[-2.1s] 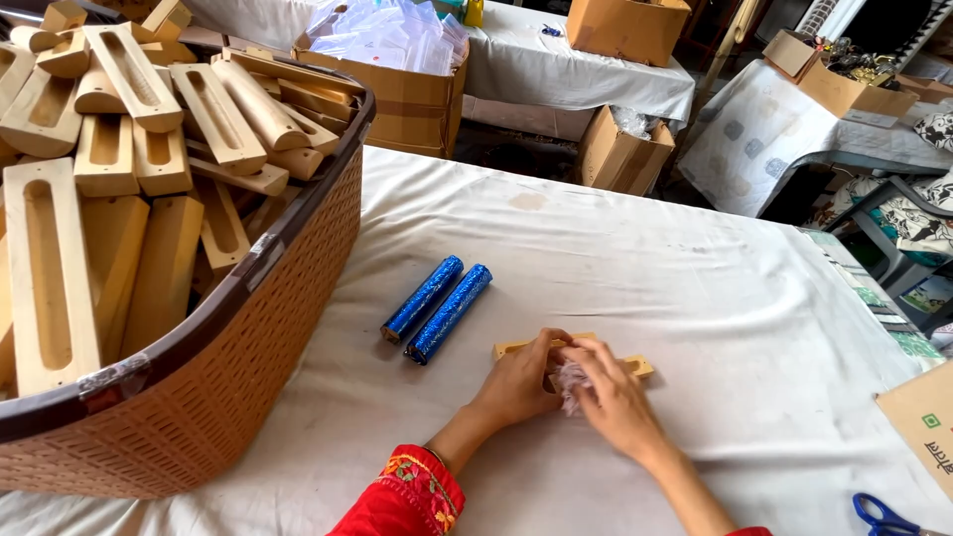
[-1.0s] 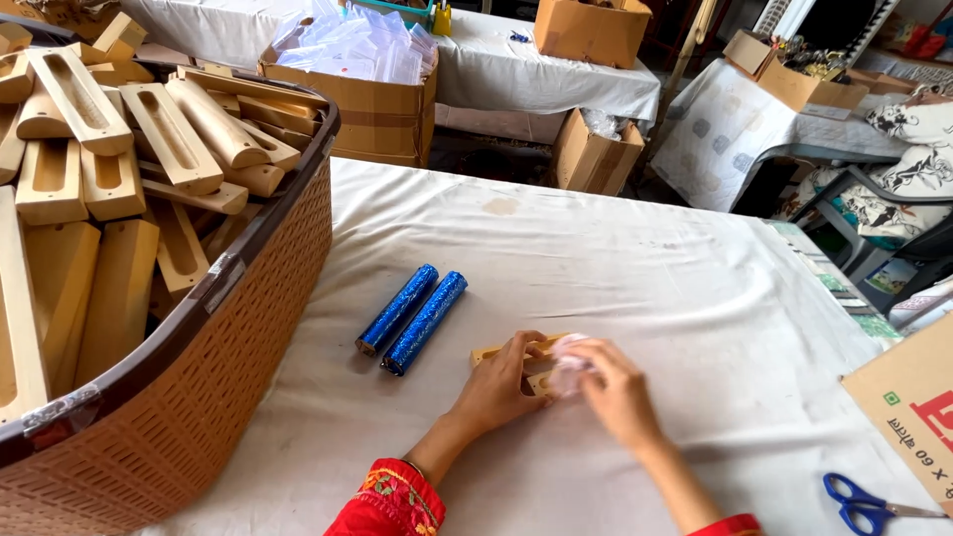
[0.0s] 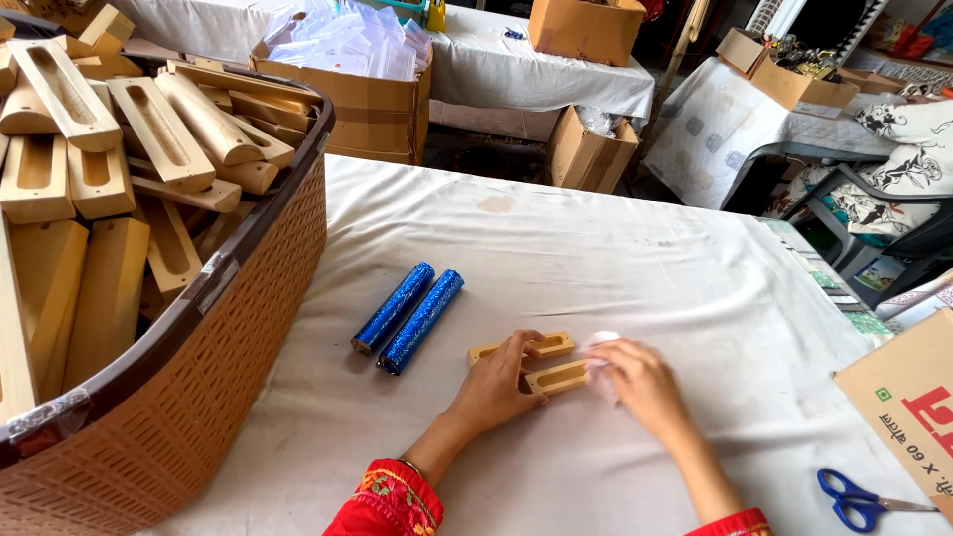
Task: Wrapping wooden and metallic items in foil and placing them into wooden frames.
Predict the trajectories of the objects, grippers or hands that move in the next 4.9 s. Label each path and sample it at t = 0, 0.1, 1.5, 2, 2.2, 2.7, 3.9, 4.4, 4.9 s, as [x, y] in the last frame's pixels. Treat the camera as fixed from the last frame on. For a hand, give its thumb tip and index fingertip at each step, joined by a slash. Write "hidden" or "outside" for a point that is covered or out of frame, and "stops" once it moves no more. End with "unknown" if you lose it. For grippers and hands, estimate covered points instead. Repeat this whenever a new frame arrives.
crumpled pale pink cloth: [603, 362] [553, 390] [572, 370] [565, 382] [622, 359] [593, 371] [647, 365] [612, 360] [589, 374]
right hand: [605, 366]/[590, 353] [561, 385]/[546, 369] [582, 369]/[569, 354] [578, 374]/[571, 360] [628, 351]/[624, 339] [594, 366]/[590, 354] [660, 367]/[648, 349] [620, 364]/[616, 348] [596, 375]/[584, 359]

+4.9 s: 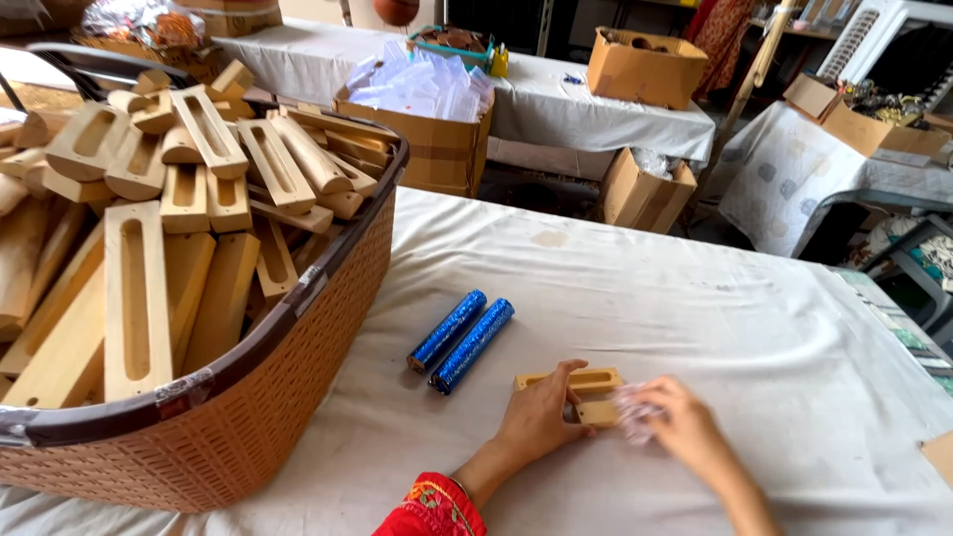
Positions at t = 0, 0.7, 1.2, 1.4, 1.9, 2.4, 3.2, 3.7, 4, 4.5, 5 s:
crumpled pale pink cloth: [637, 414] [666, 410] [676, 405] [621, 411] [624, 412] [716, 406] [612, 410] [598, 420] [664, 396] [652, 402] [629, 414]
left hand: [589, 434]/[581, 364] [595, 435]/[584, 372] [595, 433]/[583, 373] [594, 431]/[583, 374] [591, 433]/[584, 369] [598, 437]/[577, 389] [590, 426]/[592, 374] [591, 427]/[589, 376] [594, 421]/[590, 398] [598, 439]/[583, 410] [594, 441]/[588, 376]
right hand: [645, 416]/[633, 398] [670, 413]/[661, 397] [675, 406]/[662, 395] [631, 414]/[611, 400] [630, 414]/[613, 399] [724, 409]/[709, 387] [622, 416]/[603, 397] [603, 425]/[591, 409] [668, 392]/[656, 380] [653, 399]/[637, 383] [630, 420]/[616, 411]

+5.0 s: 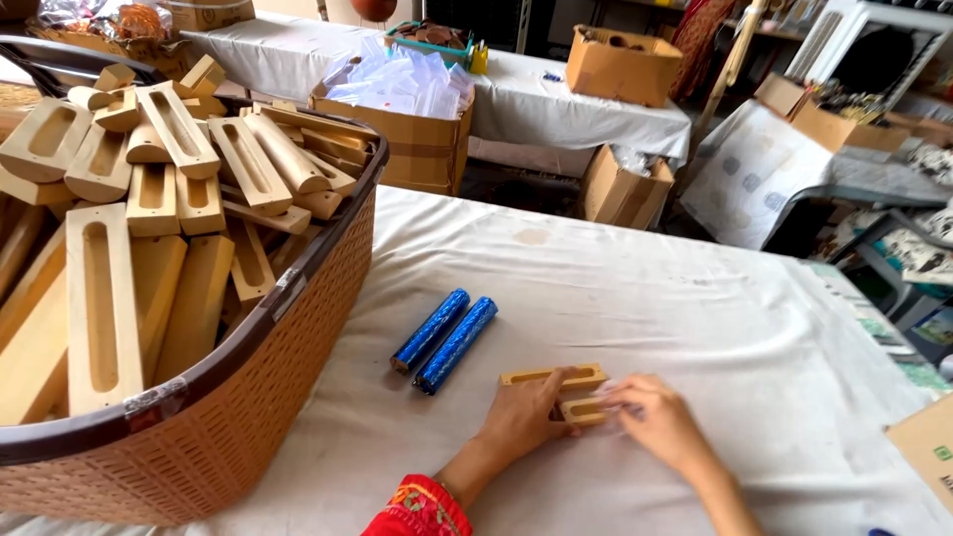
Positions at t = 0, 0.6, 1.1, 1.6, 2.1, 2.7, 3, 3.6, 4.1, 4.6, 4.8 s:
grooved wooden holder: [599, 408] [613, 414] [605, 414] [601, 408] [606, 407] [610, 405] [618, 403] [620, 403] [617, 401] [604, 409] [619, 398]
crumpled pale pink cloth: [615, 405] [639, 408] [621, 417] [606, 408] [620, 416] [633, 402] [578, 418] [581, 404] [586, 402] [612, 401] [592, 412]
right hand: [616, 412]/[602, 403] [640, 406]/[632, 401] [615, 415]/[610, 405] [608, 408]/[597, 394] [615, 414]/[605, 406] [638, 409]/[624, 378] [577, 420]/[566, 398] [589, 417]/[571, 387] [597, 420]/[576, 382] [618, 410]/[598, 385] [610, 412]/[592, 395]

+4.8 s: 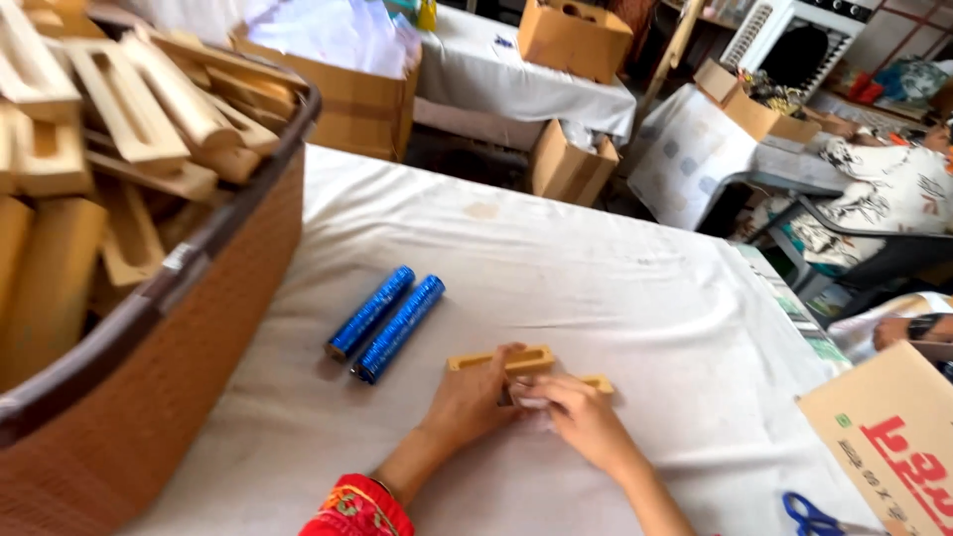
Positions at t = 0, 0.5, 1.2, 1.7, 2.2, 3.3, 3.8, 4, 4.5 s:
grooved wooden holder: [563, 389] [545, 403] [542, 390] [539, 396] [570, 399] [558, 399] [559, 397] [575, 395] [570, 398]
crumpled pale pink cloth: [535, 402] [562, 406] [568, 389] [567, 394] [531, 402] [594, 408] [581, 385] [553, 417] [544, 395]
left hand: [525, 413]/[518, 347] [496, 202]/[527, 172] [510, 411]/[536, 380] [523, 413]/[527, 359] [522, 415]/[521, 363] [515, 418]/[519, 374] [529, 407]/[529, 392] [522, 404]/[516, 383] [532, 422]/[516, 400]
right hand: [553, 401]/[536, 384] [569, 400]/[546, 384] [570, 388]/[554, 370] [572, 397]/[556, 375] [538, 410]/[524, 389] [598, 390]/[585, 377] [589, 369]/[582, 349] [554, 397]/[544, 385] [550, 398]/[537, 384]

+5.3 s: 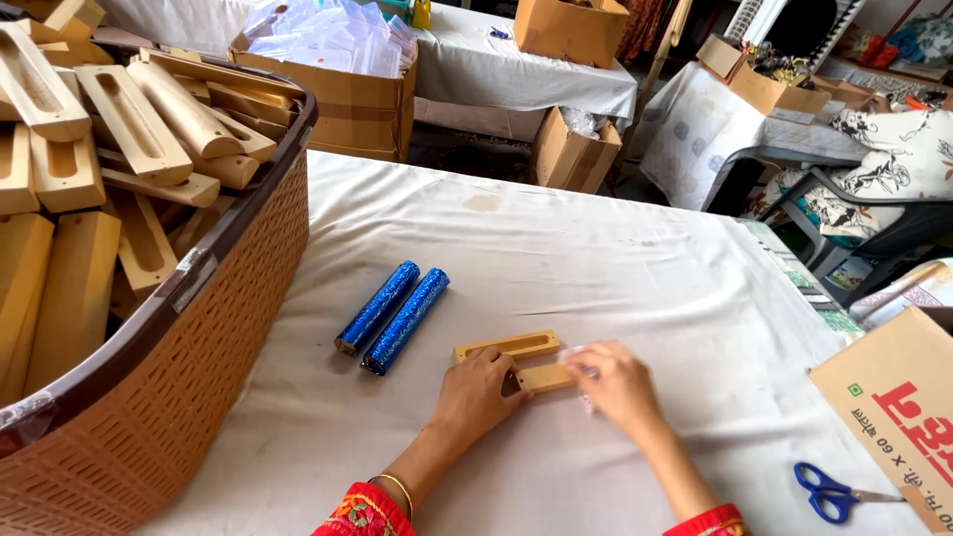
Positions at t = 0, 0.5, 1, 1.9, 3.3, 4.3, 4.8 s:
crumpled pale pink cloth: [581, 371] [584, 378] [585, 382] [605, 385] [533, 385] [593, 358] [586, 364]
left hand: [527, 395]/[510, 375] [524, 396]/[508, 375] [526, 399]/[508, 378] [525, 399]/[505, 378] [510, 387]/[509, 369] [515, 377]/[511, 367] [528, 394]/[513, 362]
right hand: [572, 367]/[572, 359] [590, 369]/[576, 361] [589, 372]/[572, 363] [598, 377]/[584, 372] [544, 392]/[531, 377] [595, 355]/[588, 337] [595, 364]/[580, 349]

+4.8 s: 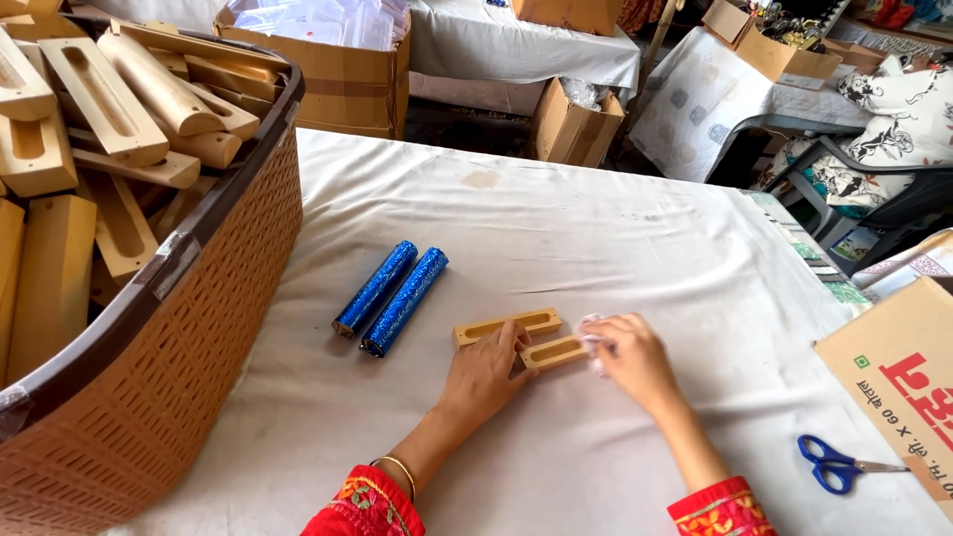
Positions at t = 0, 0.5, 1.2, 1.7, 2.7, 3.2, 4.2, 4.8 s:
crumpled pale pink cloth: [593, 342] [596, 343] [547, 351] [567, 347] [586, 332] [571, 345] [591, 340] [566, 343]
left hand: [534, 374]/[518, 342] [536, 373]/[522, 343] [522, 361]/[511, 337] [525, 366]/[515, 327] [522, 378]/[519, 321] [528, 377]/[519, 344] [530, 366]/[512, 355] [523, 368]/[510, 335]
right hand: [602, 343]/[586, 328] [602, 340]/[588, 330] [556, 347]/[541, 328] [569, 355]/[557, 342] [590, 349]/[577, 330] [579, 358]/[561, 341] [596, 351]/[580, 332] [566, 354]/[558, 333]

